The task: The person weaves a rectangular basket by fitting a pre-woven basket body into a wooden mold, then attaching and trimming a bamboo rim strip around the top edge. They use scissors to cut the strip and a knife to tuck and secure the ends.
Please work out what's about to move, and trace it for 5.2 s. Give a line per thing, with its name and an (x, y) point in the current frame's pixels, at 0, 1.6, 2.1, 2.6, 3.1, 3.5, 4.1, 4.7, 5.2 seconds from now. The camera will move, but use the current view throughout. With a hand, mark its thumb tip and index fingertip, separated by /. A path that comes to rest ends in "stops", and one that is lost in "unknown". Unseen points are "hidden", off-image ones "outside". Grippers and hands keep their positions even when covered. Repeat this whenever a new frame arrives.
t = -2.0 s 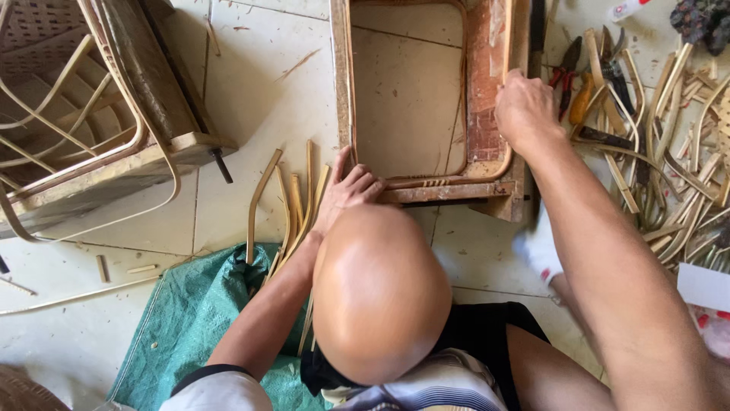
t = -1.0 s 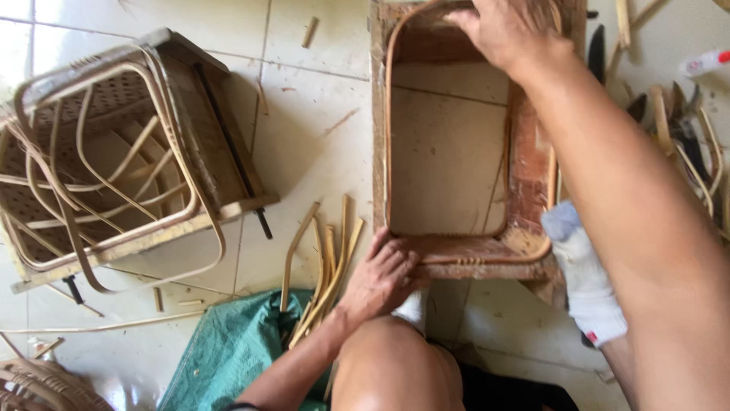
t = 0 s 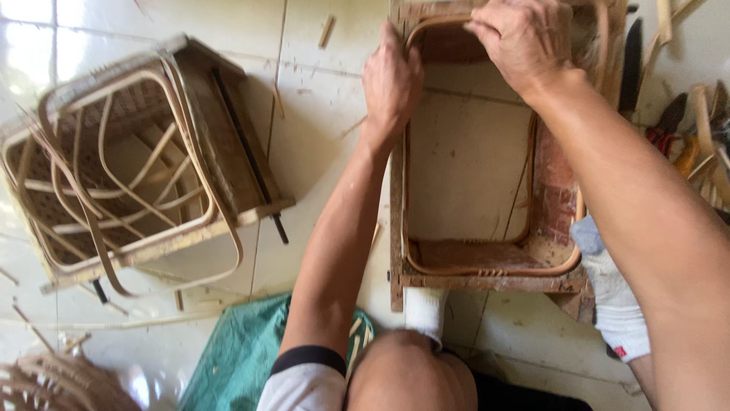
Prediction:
rectangular bamboo rim hoop: (502, 143) (481, 146) (485, 146) (486, 148) (499, 148) (488, 142) (510, 148) (502, 142) (494, 134)
right hand: (483, 27)/(487, 26) (603, 90)/(621, 45) (594, 101)/(611, 52) (571, 115)/(632, 68) (564, 122)/(640, 101) (566, 130)/(589, 149) (569, 123)/(604, 125) (470, 62)/(472, 8) (433, 34)/outside

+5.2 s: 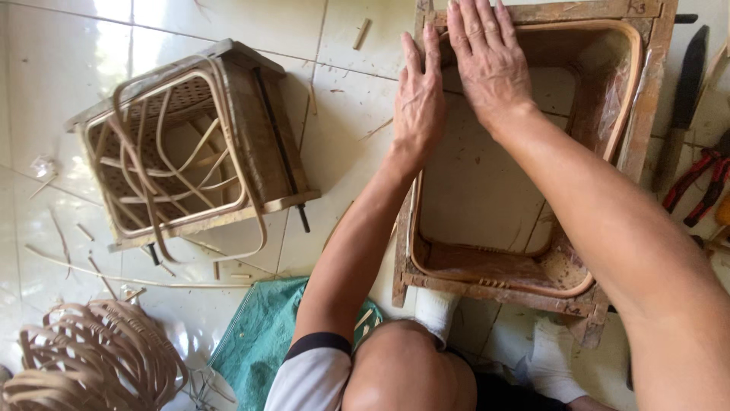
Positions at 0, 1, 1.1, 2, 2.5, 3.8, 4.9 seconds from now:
rectangular bamboo rim hoop: (520, 158) (524, 175) (526, 185) (531, 168) (514, 171) stops
left hand: (427, 86)/(426, 27) (435, 198)/(418, 161) (463, 244)/(471, 217) (493, 311)/(512, 283) (416, 181)/(411, 138) (435, 89)/(433, 42) (432, 165)/(406, 128)
right hand: (468, 50)/(459, 3) (491, 308)/(492, 276) (500, 313)/(505, 270) (599, 180)/(637, 186) (419, 129)/(426, 121) (460, 46)/(462, 29) (620, 166)/(639, 173)

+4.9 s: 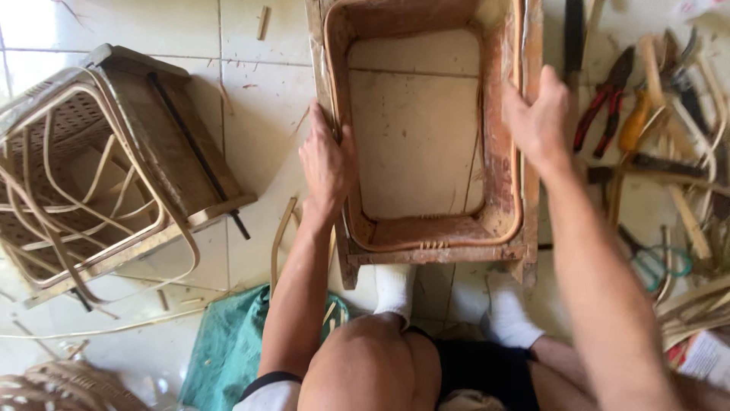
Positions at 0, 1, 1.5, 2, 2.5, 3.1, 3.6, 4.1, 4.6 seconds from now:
rectangular bamboo rim hoop: (428, 120) (421, 130) (419, 134) (422, 114) (453, 119) (436, 117) stops
left hand: (341, 125)/(307, 96) (473, 9)/outside (483, 2)/outside (454, 27)/(451, 30) (396, 241)/(394, 226) (399, 245)/(406, 216) (421, 248)/(427, 220) (528, 185)/(492, 113) (409, 91)/(414, 68)
right hand: (506, 89)/(525, 92) (506, 25)/(513, 41) (507, 37)/(526, 31) (493, 66)/(538, 48) (439, 242)/(426, 212) (414, 233)/(412, 219) outside outside outside

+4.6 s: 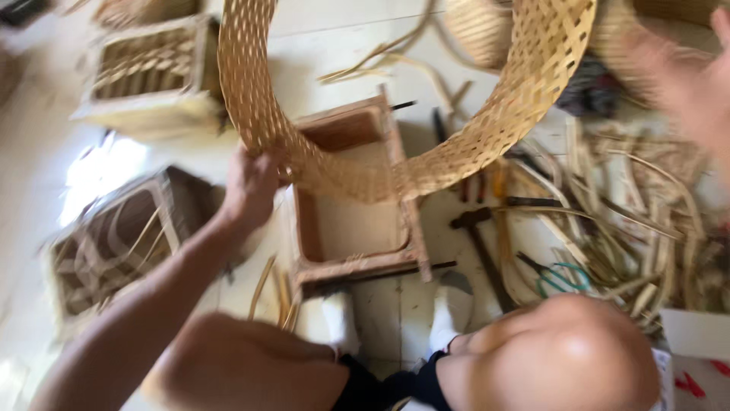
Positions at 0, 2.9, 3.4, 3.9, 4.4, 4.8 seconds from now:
woven bamboo basket body: (405, 74) (340, 162) (342, 171) (349, 180) (352, 181) (356, 188)
right hand: (551, 101)/(609, 23) (360, 193)/(374, 208) (375, 203)/(385, 209) (366, 189)/(374, 196) (373, 179)/(377, 191) (380, 205)/(397, 198)

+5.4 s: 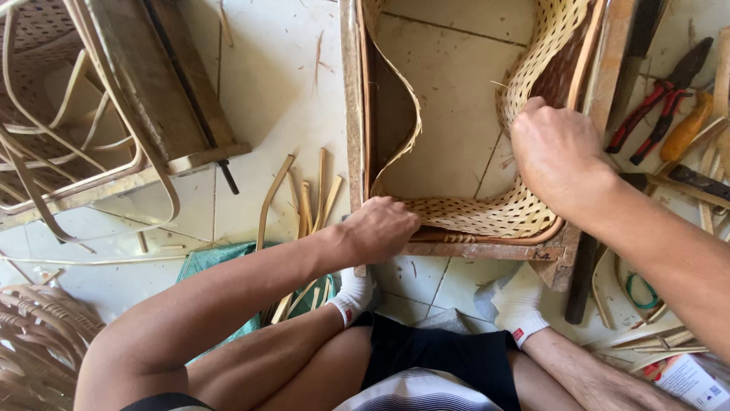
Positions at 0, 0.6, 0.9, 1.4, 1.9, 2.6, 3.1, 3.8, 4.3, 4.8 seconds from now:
woven bamboo basket body: (470, 108) (473, 110) (473, 96) (482, 93) (468, 101) (472, 93) (469, 86) (474, 85) (472, 96) (470, 89)
left hand: (400, 227)/(392, 234) (383, 241)/(383, 232) (402, 244)/(394, 218) outside outside outside (410, 46)/outside (406, 91)/(336, 25) outside outside
right hand: (548, 132)/(545, 109) (520, 257)/(511, 219) (451, 172)/(460, 129) (542, 117)/(584, 98) (543, 109)/(548, 114) (410, 21)/outside (407, 57)/(397, 44) (412, 70)/(429, 47) (536, 118)/(549, 111) (534, 107)/(541, 105)

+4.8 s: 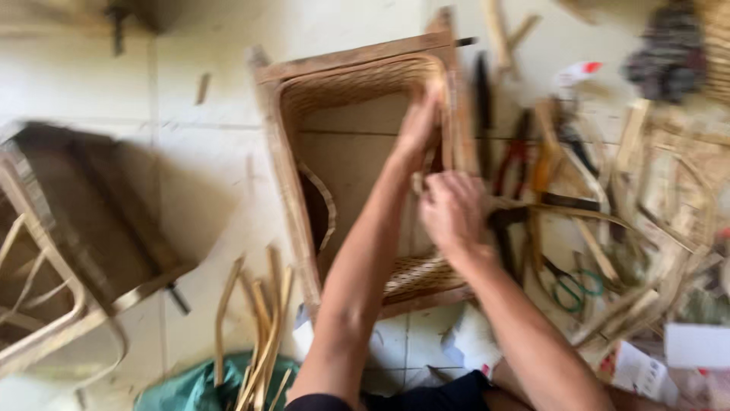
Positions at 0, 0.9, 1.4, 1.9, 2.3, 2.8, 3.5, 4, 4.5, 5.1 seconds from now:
woven bamboo basket body: (374, 183) (377, 179) (374, 185) (375, 190) (361, 179) (372, 175) (381, 185) (385, 179) (389, 184) (396, 184)
left hand: (428, 84)/(419, 88) (339, 217)/(260, 208) (315, 213)/(267, 206) (294, 187)/(270, 186) (293, 190)/(260, 181) (299, 205)/(275, 191) (389, 158)/(386, 154) (410, 156)/(409, 145) (426, 152)/(415, 136) (431, 151)/(420, 134)
right hand: (426, 189)/(430, 187) (298, 179)/(292, 165) (304, 185)/(294, 167) (303, 179)/(299, 167) (316, 192)/(312, 190) (310, 147)/(297, 148) (413, 99)/(449, 53) (420, 127)/(438, 111) (435, 149)/(456, 147) (445, 133)/(463, 125)

